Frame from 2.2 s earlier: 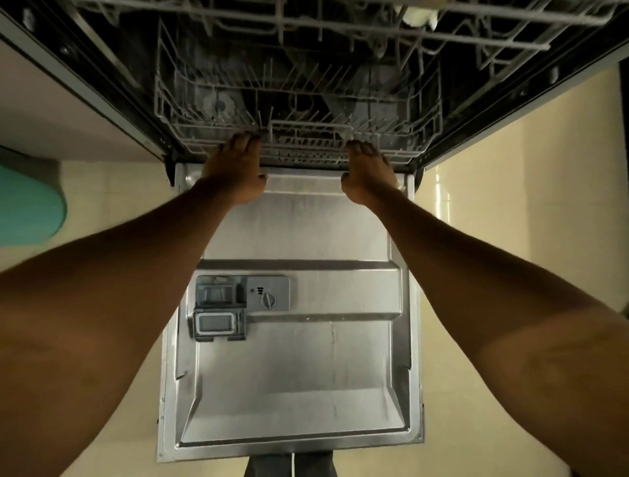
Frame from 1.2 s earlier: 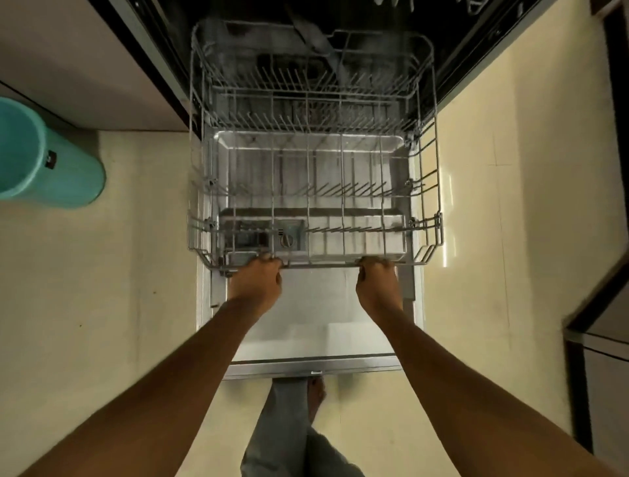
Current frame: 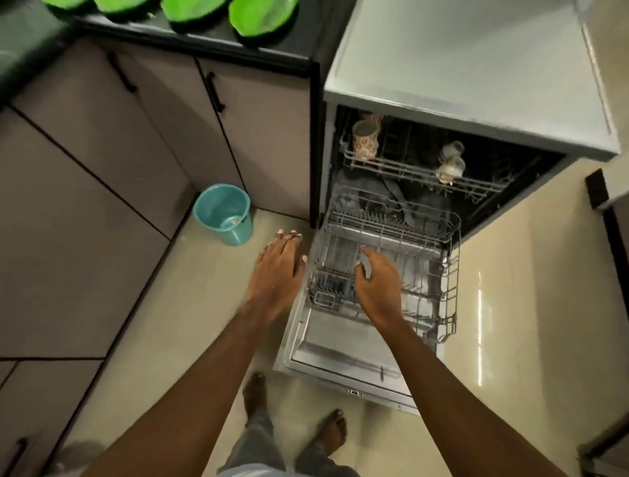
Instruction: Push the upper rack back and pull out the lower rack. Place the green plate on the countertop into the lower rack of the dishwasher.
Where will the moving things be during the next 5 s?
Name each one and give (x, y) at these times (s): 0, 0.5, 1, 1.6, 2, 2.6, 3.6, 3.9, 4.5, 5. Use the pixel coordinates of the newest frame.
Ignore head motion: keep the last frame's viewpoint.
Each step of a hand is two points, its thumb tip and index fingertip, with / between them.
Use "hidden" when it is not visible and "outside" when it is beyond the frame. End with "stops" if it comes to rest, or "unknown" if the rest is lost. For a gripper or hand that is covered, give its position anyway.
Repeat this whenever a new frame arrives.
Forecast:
green leaf-shaped plate: (262, 14) (262, 14) (262, 14) (262, 14) (264, 14) (261, 12) (233, 143) (286, 217) (454, 361) (479, 293)
green leaf-shaped plate: (193, 7) (193, 7) (193, 7) (193, 7) outside outside (160, 110) (225, 193) (363, 311) (418, 254)
left hand: (302, 256)/(297, 232) (180, 149)/(176, 123) (110, 17)/outside outside (218, 15)/(206, 10) outside (124, 82)/(130, 102) (196, 168)/(200, 183) (353, 295)/(353, 306) (410, 240)/(407, 254)
right hand: (358, 264)/(364, 248) (240, 160)/(253, 142) (171, 41)/(187, 24) outside (272, 5)/outside (274, 4)/(285, 7) (259, 142)/(264, 151) (317, 219)/(318, 230) (485, 362)/(496, 383) (499, 297)/(505, 304)

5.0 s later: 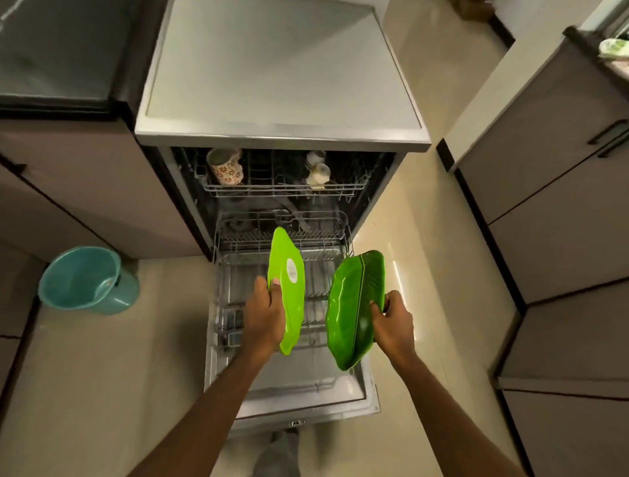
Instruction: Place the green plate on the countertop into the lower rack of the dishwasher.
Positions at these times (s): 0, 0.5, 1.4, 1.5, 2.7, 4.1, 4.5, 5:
green leaf-shaped plate: (355, 308) (348, 262) (344, 239) (343, 238) (334, 239) stops
green leaf-shaped plate: (287, 289) (301, 261) (298, 260) (298, 261) (280, 257) (330, 240) stops
left hand: (274, 279)/(273, 296) (296, 251)/(294, 259) (296, 257)/(295, 261) (297, 258)/(295, 261) (283, 272)/(279, 271) (283, 283)/(277, 280) (281, 285)/(276, 282) (276, 277)/(272, 270)
right hand: (374, 303)/(380, 309) (361, 259)/(364, 259) (347, 239)/(349, 233) (347, 237)/(349, 232) (293, 241)/(294, 256) (335, 225)/(335, 228) (329, 232)/(333, 233) (316, 244)/(314, 246)

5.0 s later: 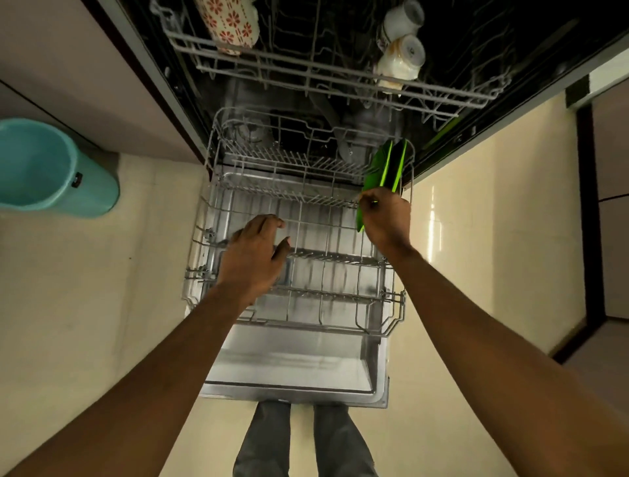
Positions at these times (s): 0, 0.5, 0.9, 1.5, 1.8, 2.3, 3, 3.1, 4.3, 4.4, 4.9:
left hand: (287, 241)/(282, 226) (206, 278)/(197, 240) outside unknown
right hand: (364, 195)/(360, 197) (304, 245)/(303, 240) outside unknown

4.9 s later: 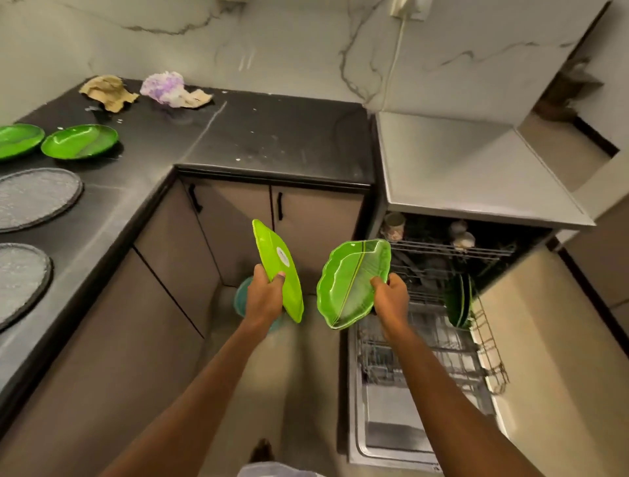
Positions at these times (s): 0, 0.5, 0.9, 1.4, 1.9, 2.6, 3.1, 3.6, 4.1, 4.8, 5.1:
green leaf-shaped plate: (353, 282) (514, 367) (538, 356) (503, 313) (470, 307) (459, 290) (450, 292) (451, 297) stops
green leaf-shaped plate: (278, 269) (438, 340) (480, 327) (453, 296) (436, 296) (427, 305) (418, 305) (415, 299) (439, 298) (447, 291) (441, 294)
left hand: (280, 274)/(276, 278) (436, 334)/(431, 347) (475, 323)/(473, 339) (453, 292)/(451, 302) (439, 301)/(436, 306) (431, 315)/(429, 319) (423, 315)/(420, 318) (420, 314)/(417, 312) (425, 310)/(415, 308) (417, 315)/(408, 313) (417, 318)/(409, 316)
right hand: (374, 281)/(373, 285) (538, 369)/(532, 369) (559, 358)/(562, 364) (519, 315)/(523, 319) (481, 305)/(482, 306) (463, 288)/(465, 285) (451, 293)/(457, 288) (424, 288)/(423, 300) (446, 289)/(448, 293) (450, 279)/(456, 284) (448, 282)/(448, 287)

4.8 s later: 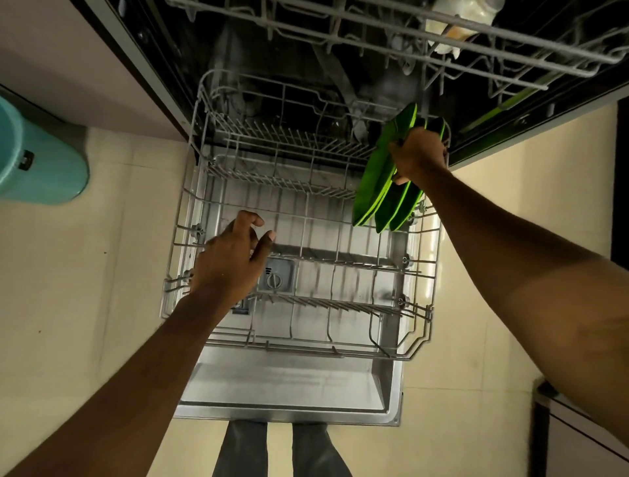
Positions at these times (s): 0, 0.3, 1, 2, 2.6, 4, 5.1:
green leaf-shaped plate: (379, 167) (369, 168) (359, 175) stops
left hand: (271, 233)/(259, 221) (271, 240)/(260, 229) (263, 247)/(256, 228) unknown
right hand: (396, 136)/(403, 155) (390, 143)/(389, 155) (358, 206)/(354, 206) unknown

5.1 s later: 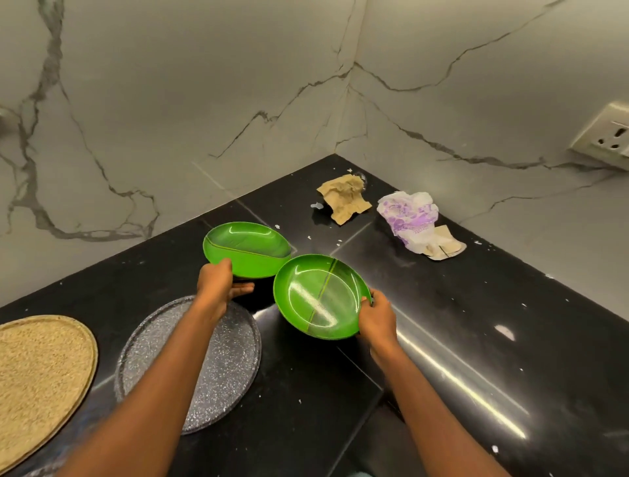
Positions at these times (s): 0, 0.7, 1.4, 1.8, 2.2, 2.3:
round green plate: (322, 296) outside outside hidden hidden hidden
round green plate: (247, 250) (315, 444) outside outside hidden hidden
left hand: (230, 268)/(239, 265) (285, 457)/(283, 440) outside outside unknown
right hand: (364, 300)/(357, 292) outside outside unknown

